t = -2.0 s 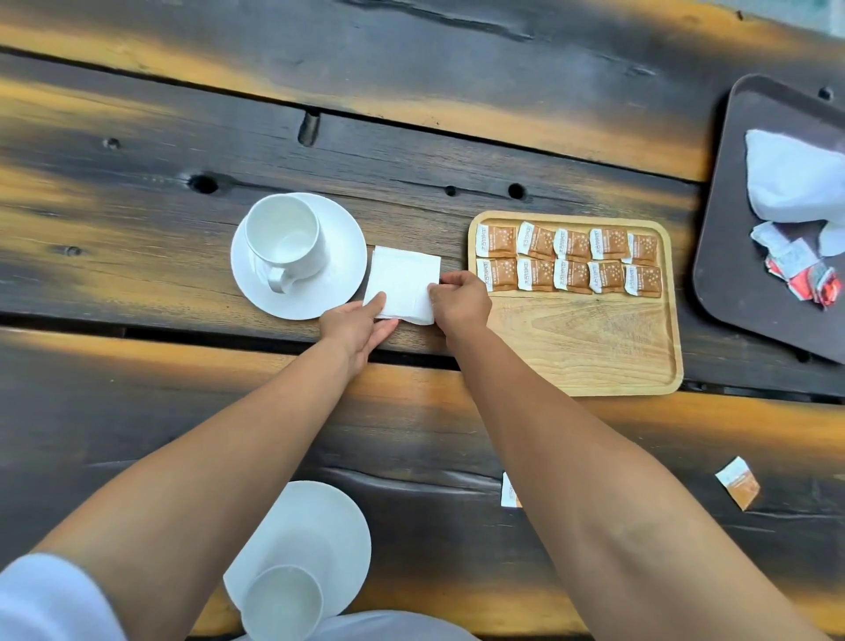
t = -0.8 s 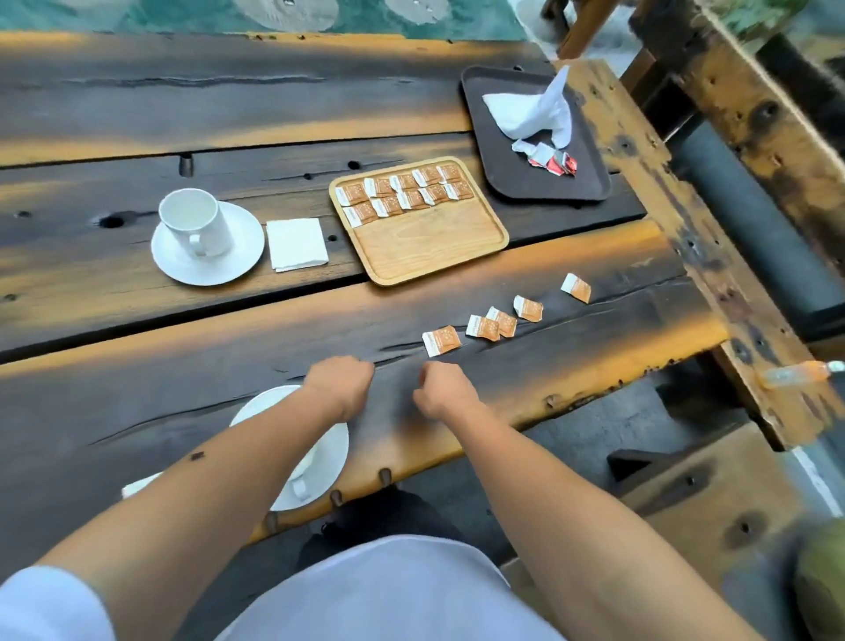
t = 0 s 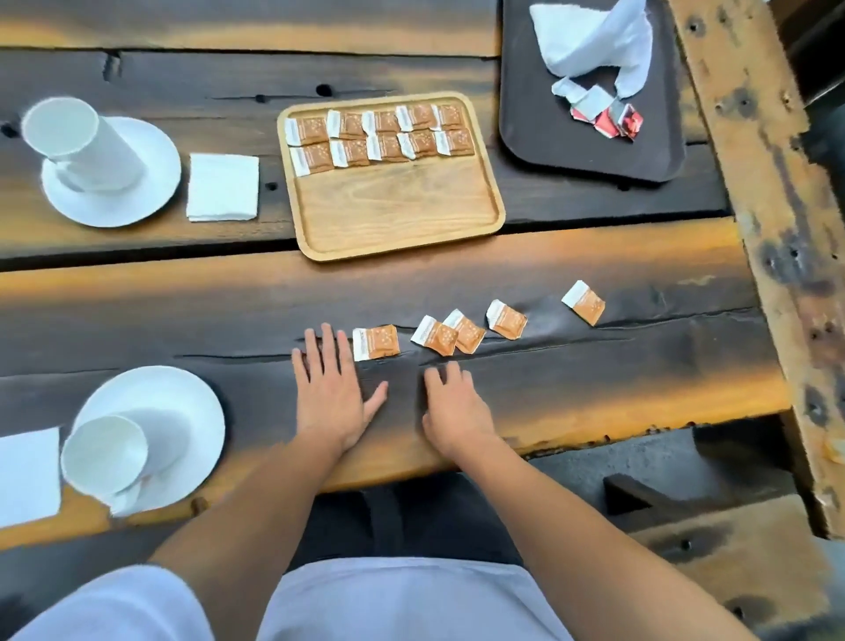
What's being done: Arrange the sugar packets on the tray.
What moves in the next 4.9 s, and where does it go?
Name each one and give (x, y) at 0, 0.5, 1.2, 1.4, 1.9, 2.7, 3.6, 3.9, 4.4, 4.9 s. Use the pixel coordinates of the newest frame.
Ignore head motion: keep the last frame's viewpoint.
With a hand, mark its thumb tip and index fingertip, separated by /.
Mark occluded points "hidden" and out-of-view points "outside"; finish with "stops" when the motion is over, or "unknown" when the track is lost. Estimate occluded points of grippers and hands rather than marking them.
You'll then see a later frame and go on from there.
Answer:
brown and white sugar packet: (376, 342) (376, 342) (376, 332) (386, 336) (378, 350) (368, 360) hidden hidden hidden hidden
brown and white sugar packet: (434, 336) (434, 336) (424, 329) (426, 332) (429, 326) (371, 347) (384, 352) (380, 354) (374, 355) (365, 363)
brown and white sugar packet: (465, 332) (465, 332) (465, 332) (465, 332) (465, 332) (465, 332) (463, 338) (455, 329) (453, 322) (447, 320)
left hand: (382, 377)/(336, 332) (381, 377)/(336, 331) (383, 347)/(361, 335) (389, 345)/(376, 335) (389, 355)/(400, 340) (354, 294)/(405, 323) (382, 303)/(405, 333) (375, 306)/(399, 336) (370, 306)/(394, 335) (356, 312)/(386, 339)
right hand: (428, 407)/(429, 375) (406, 404)/(431, 392) (428, 328)/(429, 313) (429, 332)/(434, 316) (428, 323)/(418, 319) (375, 345)/(369, 330) (453, 319)/(452, 307) (465, 330)/(463, 310) (463, 321)/(454, 315) (451, 325)/(446, 320)

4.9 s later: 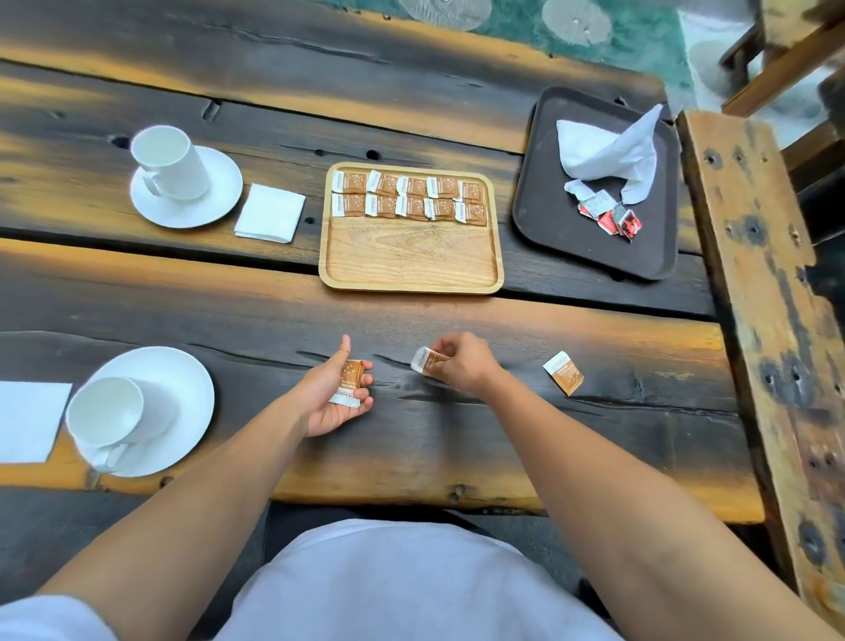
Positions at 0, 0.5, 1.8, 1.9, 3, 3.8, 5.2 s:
brown and white sugar packet: (430, 362) (418, 357) (372, 377) (375, 379) (386, 367) (387, 371) (349, 384)
brown and white sugar packet: (489, 374) (489, 374) (489, 374) (489, 374) (489, 374) (482, 368) (387, 370)
left hand: (351, 336)/(372, 366) (349, 324)/(368, 355) (357, 324)/(404, 366) (359, 325)/(407, 367) (372, 323)/(407, 358) (379, 327)/(407, 362) (337, 332)/(375, 367)
right hand: (432, 366)/(429, 361) (431, 356)/(419, 346) (383, 367)/(383, 358) (384, 369)/(383, 360) (479, 345)/(480, 337) (487, 378)/(491, 356) (391, 366)/(399, 357)

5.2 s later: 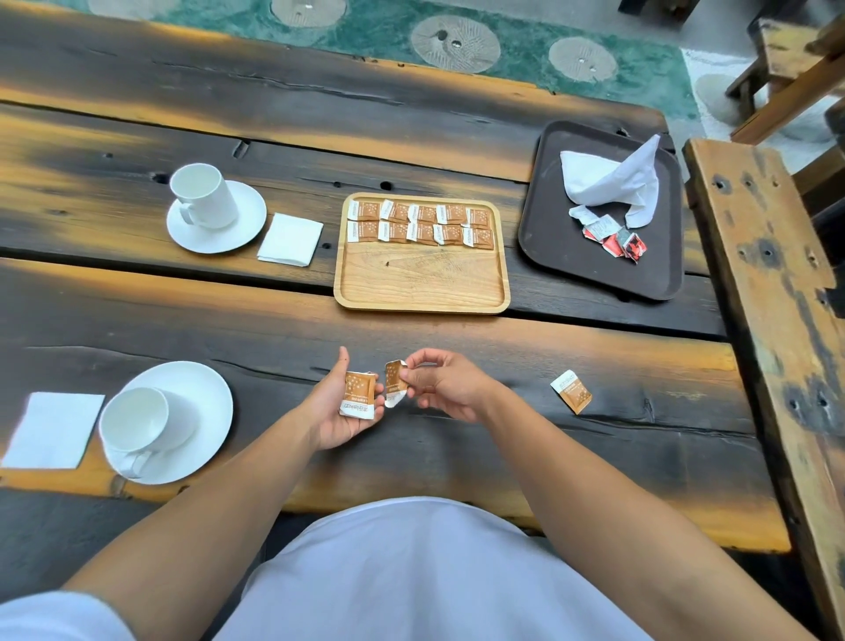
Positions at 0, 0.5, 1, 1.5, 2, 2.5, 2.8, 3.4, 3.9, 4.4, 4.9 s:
brown and white sugar packet: (395, 382) (369, 382) (376, 398) (392, 400) (421, 398) (458, 392) (451, 389) (436, 389) (424, 389) (405, 397) hidden
brown and white sugar packet: (572, 391) (572, 391) (572, 391) (572, 391) (572, 391) (569, 386) (563, 388) (538, 392) (513, 394) (460, 394) (400, 402)
left hand: (349, 346)/(385, 381) (349, 346)/(393, 376) (366, 345)/(407, 385) (394, 350)/(419, 389) (431, 353)/(443, 385) (466, 352)/(476, 385) (460, 350)/(469, 382) (443, 346)/(456, 379) (430, 345)/(445, 377) (409, 348)/(428, 380) (388, 347)/(429, 386)
right hand: (399, 378)/(406, 370) (377, 378)/(383, 371) (388, 390)/(395, 386) (396, 393)/(405, 393) (462, 368)/(473, 375) (580, 384)/(587, 377) (564, 394)/(576, 389) (549, 404)/(543, 398) (518, 401)/(516, 392) (466, 388)/(459, 383) (409, 388)/(400, 386)

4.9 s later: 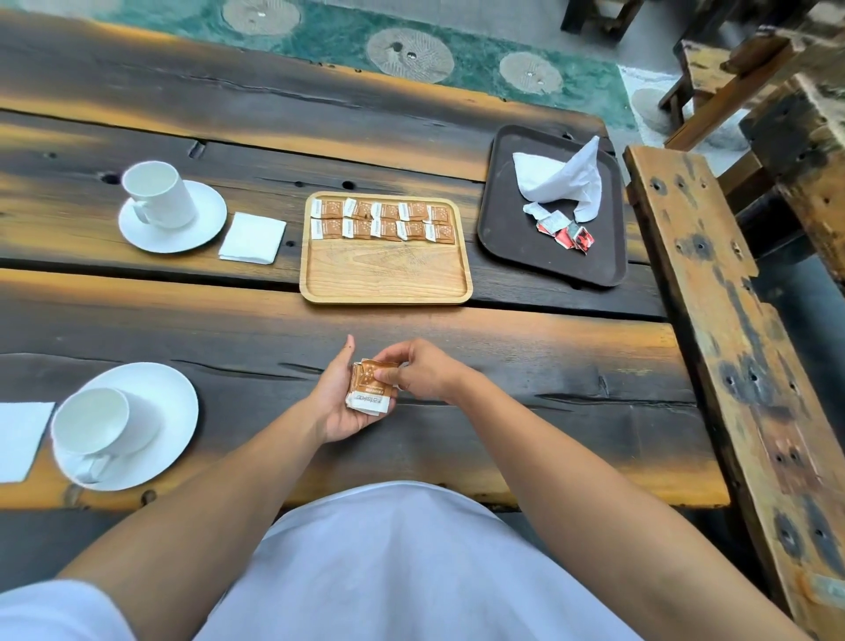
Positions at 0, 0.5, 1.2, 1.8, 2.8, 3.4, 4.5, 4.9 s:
brown and white sugar packet: hidden hidden hidden hidden (350, 268) (357, 263) (359, 264) (388, 268)
brown and white sugar packet: hidden hidden hidden hidden (363, 267) (386, 263) stops
brown and white sugar packet: (371, 387) (369, 387) (377, 376) (363, 314) (383, 271) (405, 269) (419, 271) (416, 259)
left hand: (357, 334)/(399, 370) (364, 328)/(398, 370) (375, 358)/(395, 371) (357, 324)/(369, 320) (348, 265)/(343, 261) (344, 254)/(328, 249) (361, 273)/(351, 255) (387, 263)/(386, 257)
right hand: (379, 372)/(371, 372) (373, 373)/(376, 355) (386, 366)/(386, 360) (371, 312)/(376, 308) (381, 267)/(394, 266) (405, 263)/(415, 270) (429, 262)/(440, 264) (396, 257)/(396, 254)

